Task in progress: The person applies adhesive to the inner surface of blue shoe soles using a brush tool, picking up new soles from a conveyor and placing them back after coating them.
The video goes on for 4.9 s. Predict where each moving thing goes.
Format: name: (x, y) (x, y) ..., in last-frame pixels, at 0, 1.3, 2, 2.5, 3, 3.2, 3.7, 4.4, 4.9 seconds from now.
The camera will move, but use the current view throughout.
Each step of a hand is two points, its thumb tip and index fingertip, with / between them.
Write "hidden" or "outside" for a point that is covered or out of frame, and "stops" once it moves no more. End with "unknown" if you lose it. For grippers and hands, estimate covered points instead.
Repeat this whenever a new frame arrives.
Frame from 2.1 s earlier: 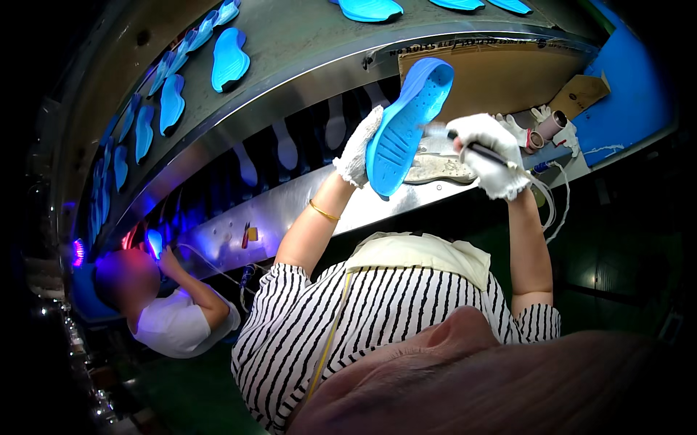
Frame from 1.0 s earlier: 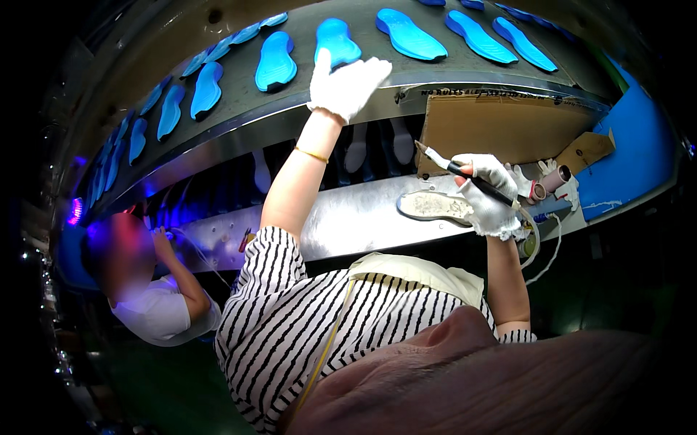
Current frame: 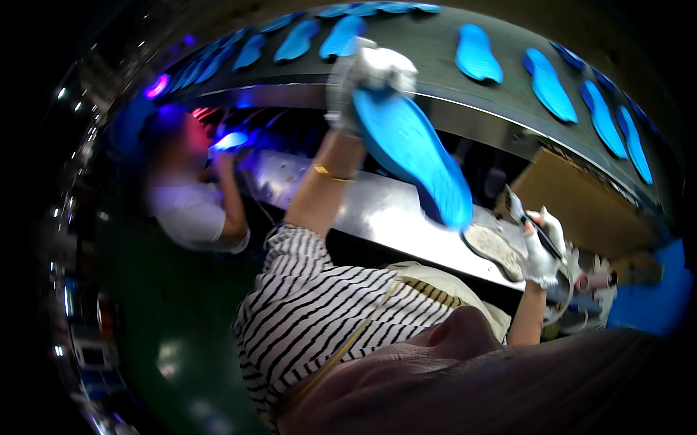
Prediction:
black-handled glue brush with hose: (536, 228) (498, 253) (497, 263) (491, 270) (497, 269) (499, 264) (498, 268) (527, 254) (518, 250)
blue shoe sole: (416, 154) (472, 235) (472, 213) (466, 186) (500, 204) (501, 206) (489, 216) (459, 211) (491, 244)
left hand: (355, 60)/(385, 79) (449, 167)/(493, 192) (430, 188)/(489, 206) (409, 163)/(488, 164) (462, 177)/(505, 180) (491, 175)/(509, 190) (511, 187)/(509, 180) (456, 170)/(484, 199) (479, 198)/(506, 215)
right hand: (527, 225)/(534, 218) (485, 250)/(492, 242) (485, 258)/(490, 253) (474, 267)/(479, 262) (483, 276)/(483, 270) (486, 268)/(487, 260) (483, 272)/(485, 264) (516, 253)/(523, 244) (503, 242)/(513, 233)

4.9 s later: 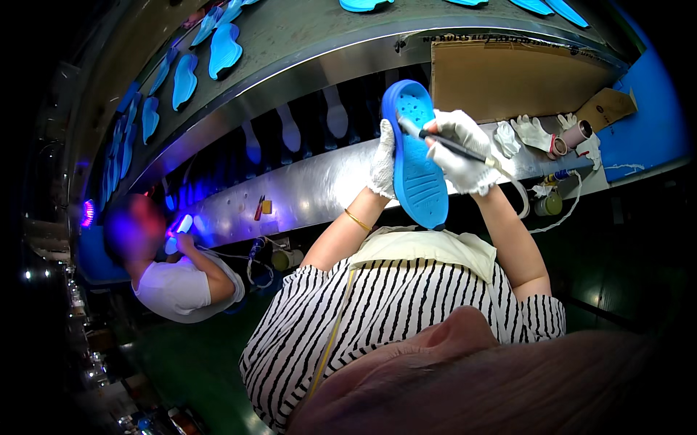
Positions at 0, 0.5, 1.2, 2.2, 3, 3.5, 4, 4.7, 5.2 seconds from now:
black-handled glue brush with hose: (449, 145) (444, 158) (447, 155) (446, 144) (449, 155) (447, 159) (444, 157) (463, 152) (452, 167)
blue shoe sole: (415, 156) (398, 138) (384, 126) (406, 113) (390, 82) (398, 78) (418, 85) (437, 119) (423, 94)
left hand: (380, 120)/(424, 118) (350, 111)/(407, 104) (330, 105)/(393, 95) (363, 116)/(408, 104) (343, 95)/(401, 73) (348, 79)/(409, 69) (371, 70)/(420, 76) (423, 87)/(439, 106) (383, 80)/(436, 87)
right hand: (428, 146)/(431, 131) (429, 159)/(427, 146) (428, 161)/(428, 151) (425, 150)/(426, 132) (431, 159)/(433, 149) (433, 166)/(434, 158) (432, 163)/(430, 152) (453, 165)/(451, 154) (435, 173)/(436, 160)

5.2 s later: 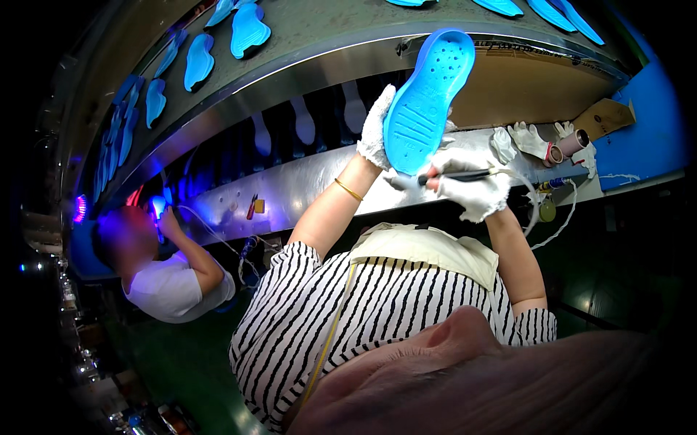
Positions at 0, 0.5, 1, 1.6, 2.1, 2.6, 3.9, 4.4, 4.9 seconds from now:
black-handled glue brush with hose: (452, 176) (470, 143) (473, 134) (491, 124) (467, 166) (478, 157) (447, 136) (411, 115) (401, 161)
blue shoe sole: (427, 102) (425, 113) (430, 123) (431, 126) (423, 83) outside outside stops
blue shoe sole: (249, 29) (249, 29) (249, 29) (249, 29) (249, 29) (249, 29) (346, 182) (386, 164) (372, 165)
left hand: (386, 84)/(438, 94) (392, 100)/(436, 105) (384, 107)/(438, 115) (396, 108)/(435, 120) (391, 74)/(427, 75) (321, 1)/outside (279, 117)/(328, 111) (329, 129)/(371, 110) (316, 127)/(373, 116)
right hand: (435, 181)/(436, 168) (451, 143)/(455, 133) (461, 134)/(462, 127) (482, 128)/(484, 119) (454, 161)/(452, 151) (468, 155)/(470, 150) (437, 139)/(440, 126) (391, 123)/(395, 106) (385, 166)/(384, 152)

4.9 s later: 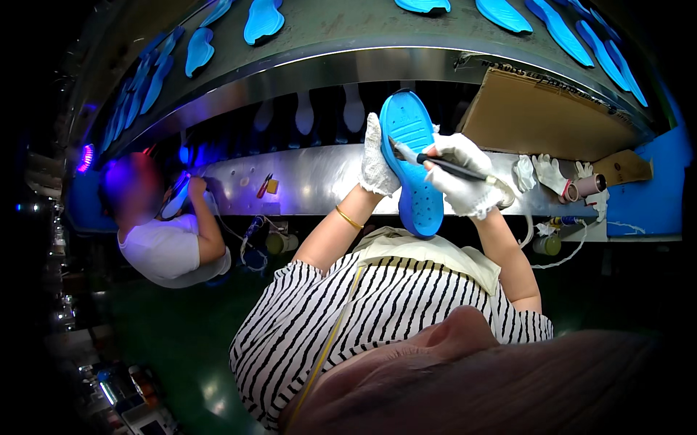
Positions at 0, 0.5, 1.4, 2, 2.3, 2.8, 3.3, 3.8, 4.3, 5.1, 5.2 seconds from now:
black-handled glue brush with hose: (446, 165) (457, 190) (459, 190) (462, 198) (457, 200) (473, 193) (498, 174) (497, 162) (468, 196) (482, 179) (490, 173)
blue shoe sole: (413, 163) (419, 176) (381, 118) (444, 134) (439, 136) (436, 148) (407, 107) (446, 181) (437, 162) (429, 141) (441, 135)
left hand: (365, 114)/(420, 117) (383, 151)/(426, 156) (321, 128)/(408, 88) (399, 130)/(445, 116) (438, 105)/(451, 114) (450, 113)/(453, 121) (359, 75)/(412, 83) (422, 141)/(460, 151) (402, 126)/(450, 129) (379, 110)/(443, 114) (383, 120)/(451, 122)
right hand: (429, 167)/(433, 154) (444, 190)/(446, 181) (443, 197)/(451, 185) (449, 208)/(447, 200) (444, 208)/(443, 198) (459, 200)/(459, 192) (484, 179)/(490, 166) (477, 159)/(485, 147) (454, 188)/(458, 178) (467, 179)/(468, 172) (476, 171)/(478, 164)

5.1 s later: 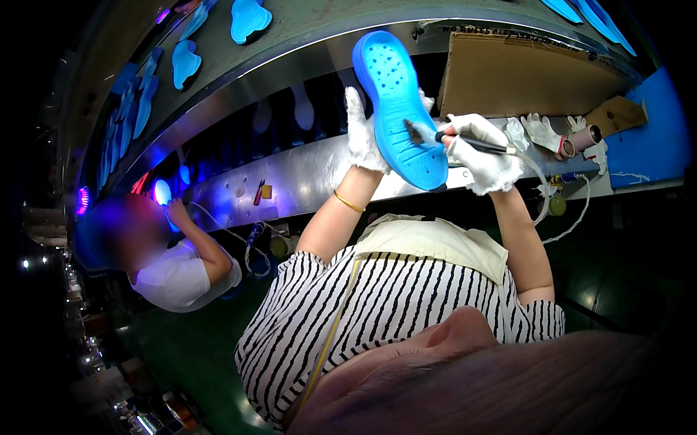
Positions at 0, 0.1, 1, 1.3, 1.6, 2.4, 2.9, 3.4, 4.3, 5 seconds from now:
black-handled glue brush with hose: (463, 140) (470, 133) (447, 156) (448, 156) (451, 151) (465, 148) (449, 175) (446, 167) (472, 122) (497, 137)
blue shoe sole: (400, 111) (410, 103) (393, 70) (395, 68) (408, 74) (446, 116) (427, 90) (424, 96) (414, 107) outside
left hand: (345, 92)/(412, 84) (349, 100)/(421, 90) (343, 78)/(403, 61) (344, 70)/(408, 60) (353, 66)/(417, 64) (424, 83)/(441, 104) (381, 76)/(437, 81) (384, 86)/(440, 91) (379, 90)/(414, 94) outside
right hand: (447, 143)/(447, 136) (455, 133)/(456, 126) (435, 160)/(434, 155) (437, 165)/(436, 159) (443, 163)/(442, 153) (451, 162)/(450, 154) (431, 176)/(430, 167) (430, 169)/(429, 161) (462, 132)/(461, 123) (484, 138)/(485, 131)

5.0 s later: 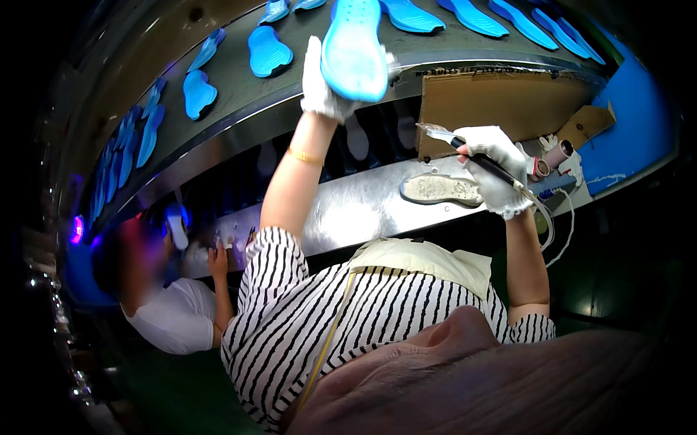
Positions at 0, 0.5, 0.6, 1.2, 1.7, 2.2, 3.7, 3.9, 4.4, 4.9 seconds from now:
black-handled glue brush with hose: (475, 157) (478, 173) (469, 176) (448, 157) (383, 147) (366, 145) (410, 173) (398, 192) (398, 184) (402, 176)
blue shoe sole: (354, 46) (340, 30) stops
blue shoe sole: (268, 51) (268, 51) (267, 44) (222, 158) (321, 192) (300, 191) (324, 164) (307, 148) (326, 124) (360, 147)
left hand: (316, 43)/(373, 41) (309, 56)/(299, 38) (292, 66)/(284, 56) (193, 92)/(224, 98) (297, 160)/(348, 147) (295, 165)/(327, 147) (285, 198)/(343, 137) (270, 186)/(328, 128) (316, 145)/(361, 123) (366, 122)/(374, 133)
right hand: (464, 160)/(464, 153) (466, 175)/(467, 165) (458, 176)/(459, 167) (439, 160)/(441, 142) (378, 153)/(376, 136) (353, 152)/(351, 138) (400, 183)/(405, 178) (387, 197)/(390, 191) (393, 195)/(391, 190) (396, 190)/(395, 184)

